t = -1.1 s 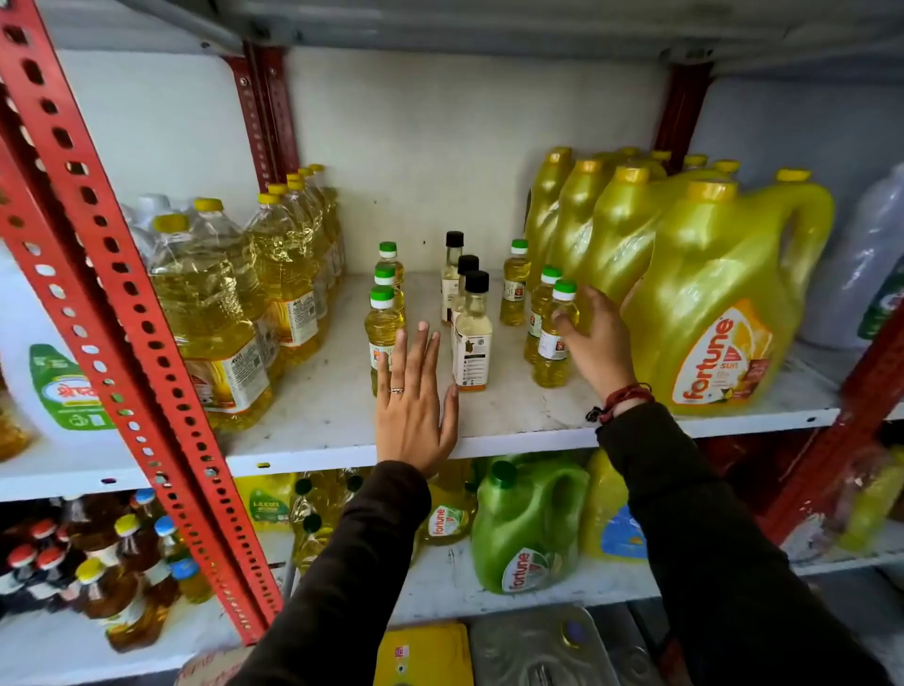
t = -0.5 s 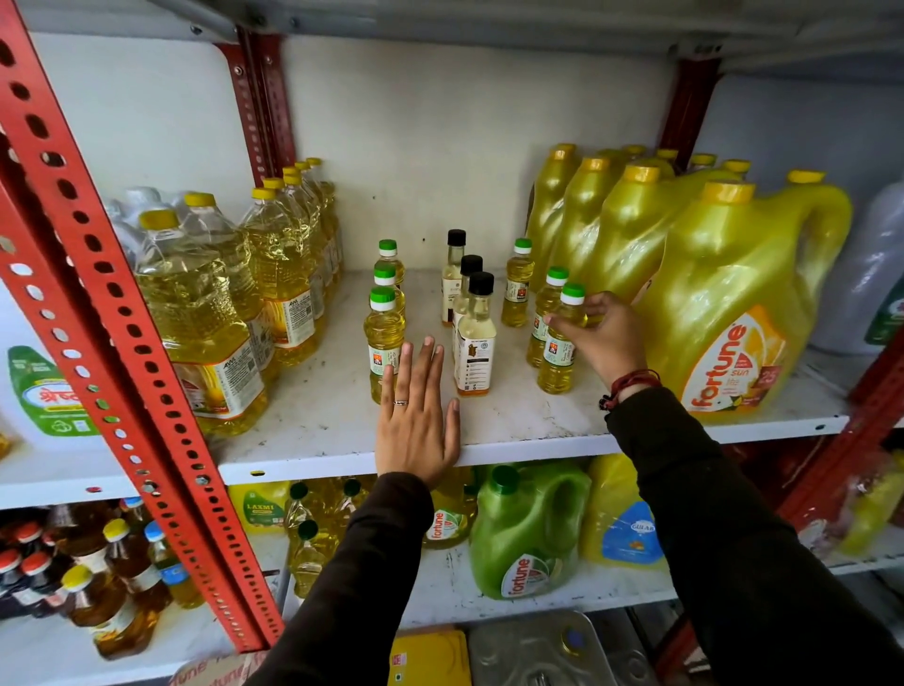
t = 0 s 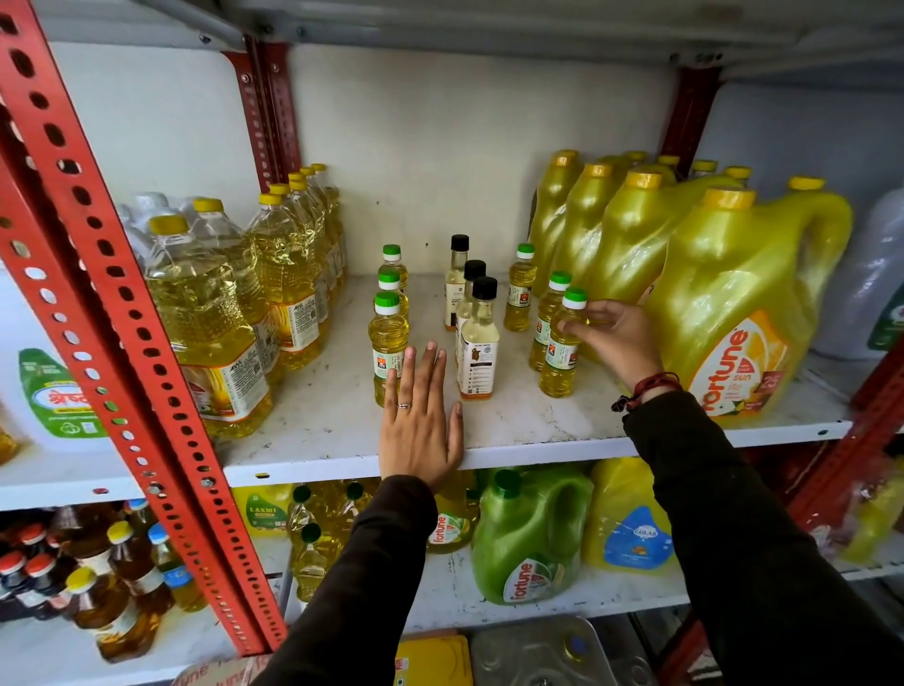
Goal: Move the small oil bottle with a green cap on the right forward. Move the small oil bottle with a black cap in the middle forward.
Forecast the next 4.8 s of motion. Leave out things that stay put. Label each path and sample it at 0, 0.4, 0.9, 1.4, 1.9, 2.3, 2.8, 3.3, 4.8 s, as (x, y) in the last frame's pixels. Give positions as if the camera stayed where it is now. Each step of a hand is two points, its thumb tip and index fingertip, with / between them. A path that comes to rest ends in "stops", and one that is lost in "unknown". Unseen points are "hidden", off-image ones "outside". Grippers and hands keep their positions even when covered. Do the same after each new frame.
small oil bottle with green cap: (564, 345) (564, 345) (590, 375) (596, 380) (594, 379) stops
small oil bottle with black cap: (479, 341) (479, 341) (479, 341) (479, 341) (479, 341) (479, 341) (475, 343) (474, 343) (500, 380)
right hand: (559, 325)/(574, 309) (551, 330)/(575, 313) (578, 359)/(601, 337) (584, 367)/(607, 341) (583, 365)/(607, 341) (568, 309)/(605, 269) (471, 323)/(480, 314) (463, 318)/(486, 307) (492, 356)/(504, 342)

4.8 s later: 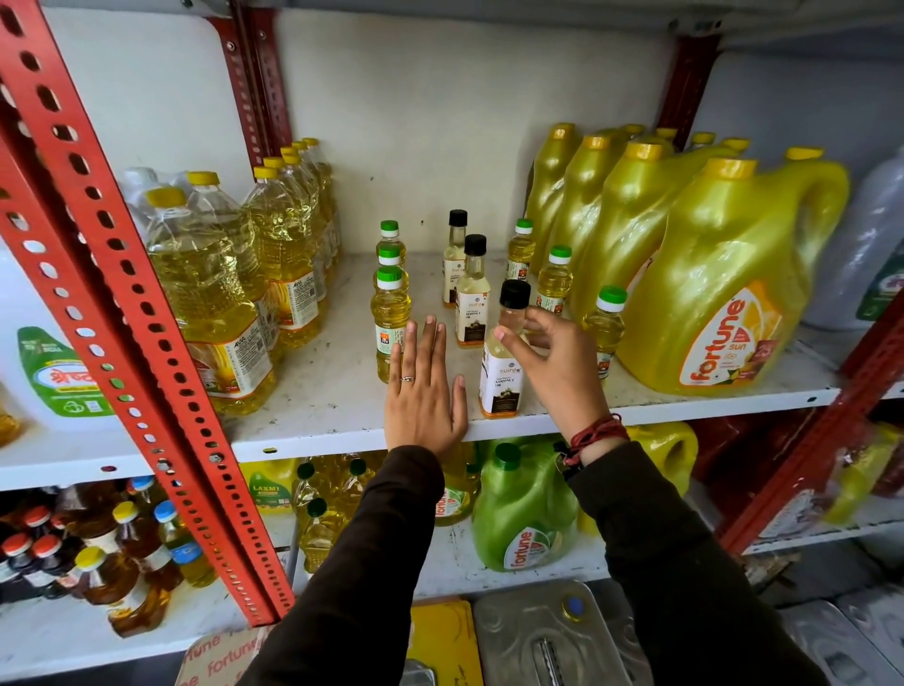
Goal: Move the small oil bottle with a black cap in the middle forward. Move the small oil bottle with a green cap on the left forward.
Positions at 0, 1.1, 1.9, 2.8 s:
small oil bottle with green cap: (391, 324) (388, 327) (389, 335) (387, 363)
left hand: (457, 375)/(431, 327) (352, 382)/(327, 329) stops
right hand: (496, 328)/(508, 314) (374, 305)/(396, 292) (372, 321)/(390, 298) (369, 350)/(388, 322)

